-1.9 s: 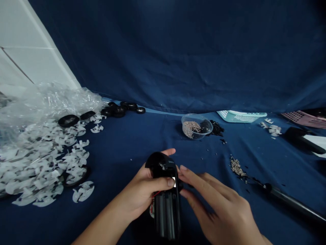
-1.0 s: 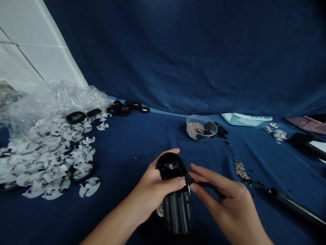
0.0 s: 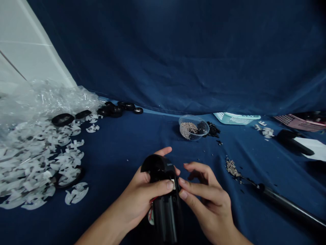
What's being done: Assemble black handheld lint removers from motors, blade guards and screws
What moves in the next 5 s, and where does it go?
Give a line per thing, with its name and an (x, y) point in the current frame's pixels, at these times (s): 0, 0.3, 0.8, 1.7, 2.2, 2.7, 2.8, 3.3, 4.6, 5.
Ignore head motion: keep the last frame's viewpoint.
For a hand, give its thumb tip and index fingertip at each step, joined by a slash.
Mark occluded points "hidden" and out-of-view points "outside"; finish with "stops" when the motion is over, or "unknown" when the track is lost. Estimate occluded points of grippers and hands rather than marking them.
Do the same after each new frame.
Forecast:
black lint remover housing half: (163, 199) (161, 199) (163, 203) (168, 203) (170, 204) (169, 201) (170, 201) (171, 204) (191, 185) (191, 186)
small motor with red wires: (151, 216) (149, 221) (149, 222) (149, 226) (152, 226) (150, 233) (151, 230) (149, 229) (169, 201) (165, 197)
left hand: (174, 182)/(169, 150) (174, 180)/(167, 148) (179, 189)/(172, 153) (183, 188)/(175, 166) (175, 177)/(177, 165) (158, 151)/(169, 156) (159, 151)/(171, 160) (167, 153)/(175, 166) (172, 189)/(177, 189) (176, 193)/(178, 189)
right hand: (182, 193)/(178, 183) (185, 201)/(178, 180) (184, 190)/(184, 178) (182, 193)/(171, 179) (184, 184)/(166, 177) (183, 192)/(168, 169) (184, 191)/(168, 171) (185, 184)/(172, 178) (205, 173)/(191, 161) (204, 170)/(189, 164)

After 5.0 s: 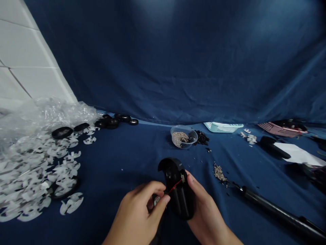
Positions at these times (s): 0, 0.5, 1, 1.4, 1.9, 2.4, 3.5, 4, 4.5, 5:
small motor with red wires: (156, 201) (160, 203) (155, 204) (159, 207) (154, 205) hidden hidden hidden hidden hidden
left hand: (165, 197)/(167, 193) (168, 201)/(167, 201) (166, 196)/(169, 200) (167, 190)/(168, 199) (163, 194)/(170, 197) (172, 207)/(180, 207) (166, 203)/(178, 192) (166, 201)/(180, 194) (170, 196)/(178, 184) (170, 192)/(180, 184)
right hand: (188, 174)/(177, 170) (188, 173)/(178, 174) (185, 175)/(178, 168) (184, 177)/(177, 169) (185, 175)/(175, 175) (186, 175)/(176, 179) (187, 177)/(177, 170) (189, 176)/(178, 169) (187, 180)/(179, 171) (183, 182)/(181, 173)

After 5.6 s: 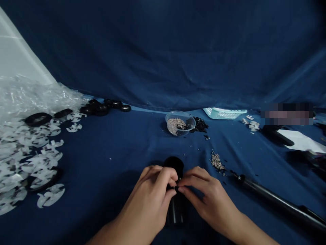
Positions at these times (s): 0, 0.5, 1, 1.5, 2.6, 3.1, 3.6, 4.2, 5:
black lint remover housing half: (175, 191) (175, 192) (175, 193) (175, 195) (175, 198) (176, 198) stops
left hand: (165, 188)/(176, 185) (163, 192)/(177, 190) (163, 191)/(176, 195) (163, 193)/(176, 200) (168, 194)/(184, 197) (176, 192)/(183, 200) (174, 190)/(178, 198) (178, 206)/(179, 220) (176, 196)/(185, 204)
right hand: (180, 188)/(175, 188) (182, 189)/(179, 187) (181, 193)/(180, 188) (180, 191)/(188, 190) (191, 179)/(192, 165) (185, 182)/(181, 168) stops

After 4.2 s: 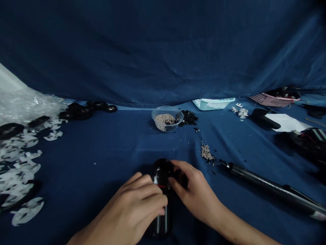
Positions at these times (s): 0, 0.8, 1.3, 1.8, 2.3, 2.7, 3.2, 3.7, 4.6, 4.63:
left hand: (163, 205)/(163, 220) (160, 196)/(170, 202) (158, 201)/(176, 194) (146, 203)/(177, 187) (147, 205)/(173, 186) (162, 193)/(176, 182) (160, 192)/(173, 188) (158, 195)/(173, 193) (177, 231)/(167, 206) (176, 231)/(167, 208)
right hand: (175, 180)/(167, 165) (175, 180)/(167, 165) (175, 180)/(166, 167) (175, 180)/(166, 166) (173, 181)/(166, 166) (175, 195)/(167, 193) (170, 198)/(162, 196) (174, 198)/(168, 203) (174, 196)/(168, 200) (174, 196)/(168, 200)

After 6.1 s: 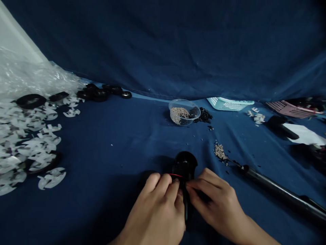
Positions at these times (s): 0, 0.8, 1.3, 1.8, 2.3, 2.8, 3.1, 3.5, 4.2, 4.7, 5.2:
left hand: (191, 216)/(184, 195) (190, 220)/(183, 197) (185, 212)/(183, 204) (195, 223)/(187, 196) (192, 221)/(187, 192) (193, 225)/(192, 194) (188, 226)/(194, 195) (187, 227)/(193, 195) (185, 226)/(189, 194) (159, 191)/(157, 177) (162, 203)/(163, 187)
right hand: (193, 187)/(188, 193) (193, 187)/(188, 197) (194, 193)/(192, 203) (195, 187)/(189, 198) (191, 184)/(188, 191) (194, 189)/(190, 184) (196, 192)/(189, 188) (196, 192)/(189, 188) (197, 198)/(184, 191) (198, 194)/(196, 172) (189, 186)/(186, 175)

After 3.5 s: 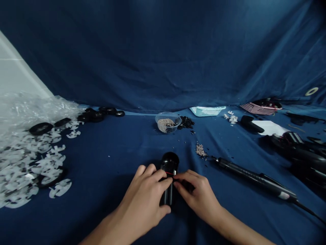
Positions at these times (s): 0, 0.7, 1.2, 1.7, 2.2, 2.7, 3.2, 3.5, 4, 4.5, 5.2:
small motor with red wires: hidden hidden (141, 180) (144, 182) (143, 186) (154, 181) hidden hidden hidden hidden hidden
left hand: (170, 209)/(174, 184) (169, 209)/(171, 184) (145, 179)/(144, 172) (150, 192)/(151, 181) (149, 192)/(151, 181) (156, 186)/(160, 168) (164, 174)/(170, 180) (164, 175)/(167, 180) (167, 174)/(166, 176) (170, 175)/(166, 178) (170, 174)/(168, 178)
right hand: (178, 184)/(172, 180) (179, 188)/(169, 183) (179, 184)/(176, 167) (171, 178)/(168, 169) (162, 184)/(156, 187) (174, 180)/(172, 175) (175, 180)/(175, 181) (175, 181)/(174, 183) (173, 180)/(175, 154) (169, 183)/(173, 155) (169, 181)/(173, 154)

